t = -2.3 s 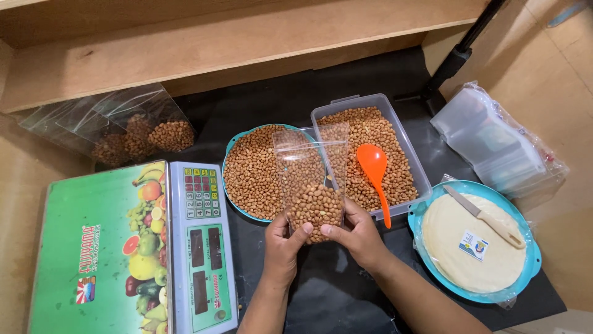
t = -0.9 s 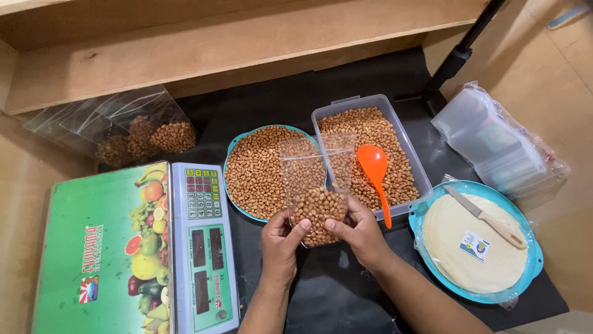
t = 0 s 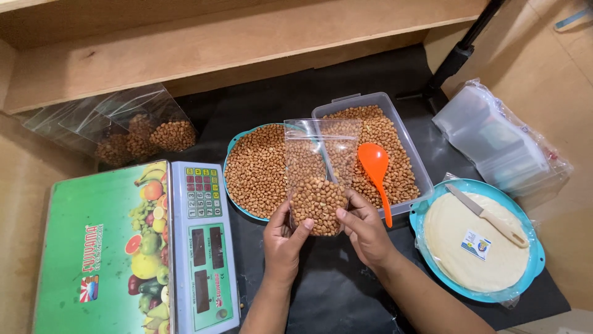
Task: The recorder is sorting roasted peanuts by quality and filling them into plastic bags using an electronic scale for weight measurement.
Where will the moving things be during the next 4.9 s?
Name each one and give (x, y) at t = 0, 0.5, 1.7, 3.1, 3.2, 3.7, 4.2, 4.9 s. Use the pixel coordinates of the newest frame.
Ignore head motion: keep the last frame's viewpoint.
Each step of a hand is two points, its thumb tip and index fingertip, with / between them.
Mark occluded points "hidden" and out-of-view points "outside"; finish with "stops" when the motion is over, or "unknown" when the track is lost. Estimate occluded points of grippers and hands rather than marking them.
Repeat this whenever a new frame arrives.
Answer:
left hand: (310, 221)/(299, 192) (311, 221)/(288, 188) (317, 224)/(289, 188) (326, 228)/(314, 200) (324, 228)/(313, 199) (326, 230)/(314, 200) (321, 230)/(313, 199) (310, 223)/(307, 196)
right hand: (340, 210)/(331, 191) (354, 199)/(335, 190) (352, 204)/(332, 196) (338, 222)/(348, 175) (336, 224)/(349, 176) (340, 218)/(349, 175) (343, 222)/(347, 176) (342, 221)/(344, 174)

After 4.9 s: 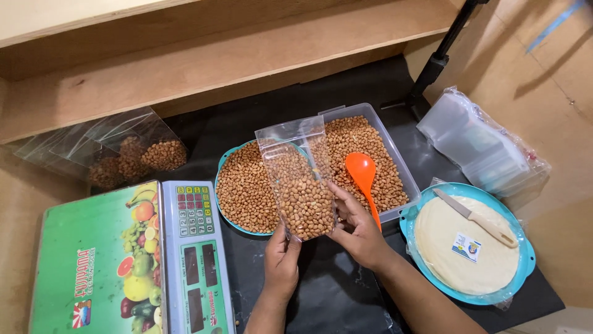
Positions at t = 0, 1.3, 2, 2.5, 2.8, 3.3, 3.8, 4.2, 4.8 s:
clear zip bag of peanuts: (299, 181) (297, 180) (294, 184) (300, 191) (300, 194) (302, 202) (301, 209) stops
left hand: (298, 233)/(294, 206) (303, 243)/(299, 210) (309, 234)/(296, 208) (311, 237)/(301, 213) stops
right hand: (328, 229)/(328, 183) (331, 235)/(329, 183) (319, 239)/(323, 190) (321, 237)/(318, 206) (321, 240)/(320, 204) (320, 238)/(317, 210) (320, 242)/(318, 217) (319, 243)/(315, 212) (320, 241)/(317, 218)

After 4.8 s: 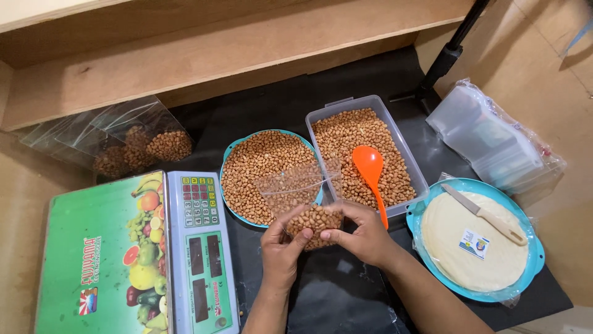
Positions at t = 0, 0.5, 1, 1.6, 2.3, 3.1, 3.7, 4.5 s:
clear zip bag of peanuts: (306, 205) (305, 204) (305, 204) (305, 203) (324, 200) (282, 169) (285, 166) (317, 155)
left hand: (311, 231)/(303, 209) (310, 230)/(305, 215) (310, 230)/(305, 211) (310, 229)/(305, 210) (325, 250)/(259, 198) (256, 166)/(259, 164) (259, 169)/(260, 166) (326, 195)/(320, 166)
right hand: (324, 236)/(322, 213) (323, 236)/(320, 198) (323, 235)/(319, 198) (322, 235)/(321, 212) (333, 225)/(339, 200) (303, 173)/(295, 149) (319, 155)/(316, 154) (350, 134)/(341, 124)

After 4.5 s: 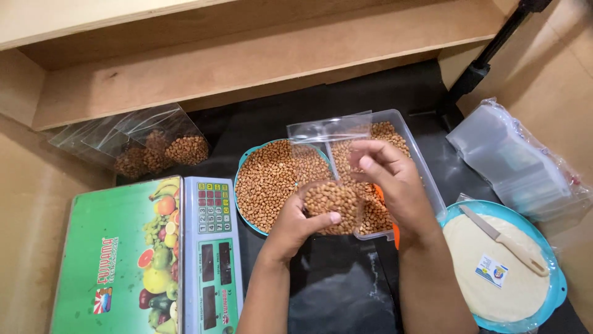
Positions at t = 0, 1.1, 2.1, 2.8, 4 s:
clear zip bag of peanuts: (331, 176) (303, 166) (314, 169) (309, 165) (306, 165)
left hand: (338, 218)/(334, 186) (315, 204)/(309, 178) (319, 210)/(319, 188) (307, 198)/(314, 181) (307, 200)/(313, 186)
right hand: (367, 159)/(358, 147) (333, 207)/(326, 182) (330, 203)/(331, 186) (330, 193)/(328, 182) (329, 203)/(326, 186)

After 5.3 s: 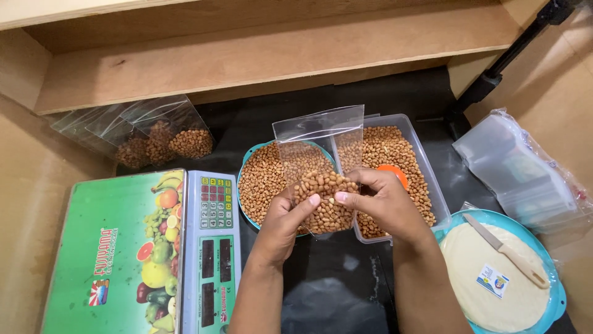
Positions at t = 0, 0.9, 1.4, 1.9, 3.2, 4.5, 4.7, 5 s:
clear zip bag of peanuts: (322, 172) (325, 171) (327, 172) (325, 171) (346, 151) (327, 214) (324, 220) (319, 221)
left hand: (315, 198)/(323, 184) (320, 199)/(319, 180) (325, 205)/(324, 186) (320, 200)/(321, 184) (327, 197)/(333, 170) (335, 234)/(291, 158) (313, 227)/(274, 153) (290, 213)/(266, 155)
right hand: (340, 198)/(335, 190) (332, 207)/(329, 180) (334, 204)/(332, 189) (333, 198)/(329, 187) (338, 200)/(363, 132) (342, 258)/(310, 184) (343, 266)/(311, 188) (344, 279)/(307, 186)

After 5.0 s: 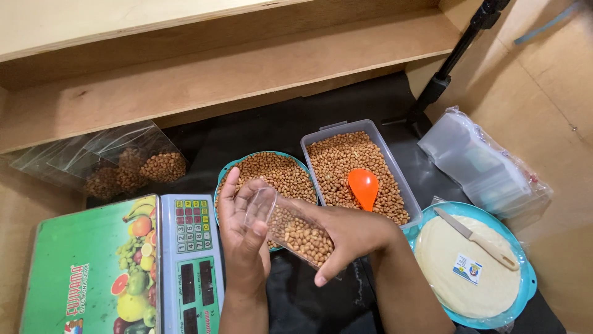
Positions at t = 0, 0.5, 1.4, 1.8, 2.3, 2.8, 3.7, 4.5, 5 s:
clear zip bag of peanuts: (293, 230) (287, 223) (276, 167) (277, 170) (267, 194) (277, 193) (183, 220) (165, 160) (165, 165)
left hand: (259, 225)/(234, 172) (241, 216)/(227, 178) (299, 217)/(277, 176) (294, 216)/(279, 182) (286, 256)/(270, 196) (302, 249)/(284, 204) (186, 260)/(168, 219) (133, 156)/(136, 145) (133, 159)/(134, 152)
right hand: (322, 285)/(279, 197) (317, 274)/(276, 200) (304, 213)/(307, 152) (306, 219)/(296, 185) (307, 241)/(297, 199) (310, 243)/(299, 201) (206, 181)/(204, 183) (186, 142)/(186, 137) (182, 148)/(183, 134)

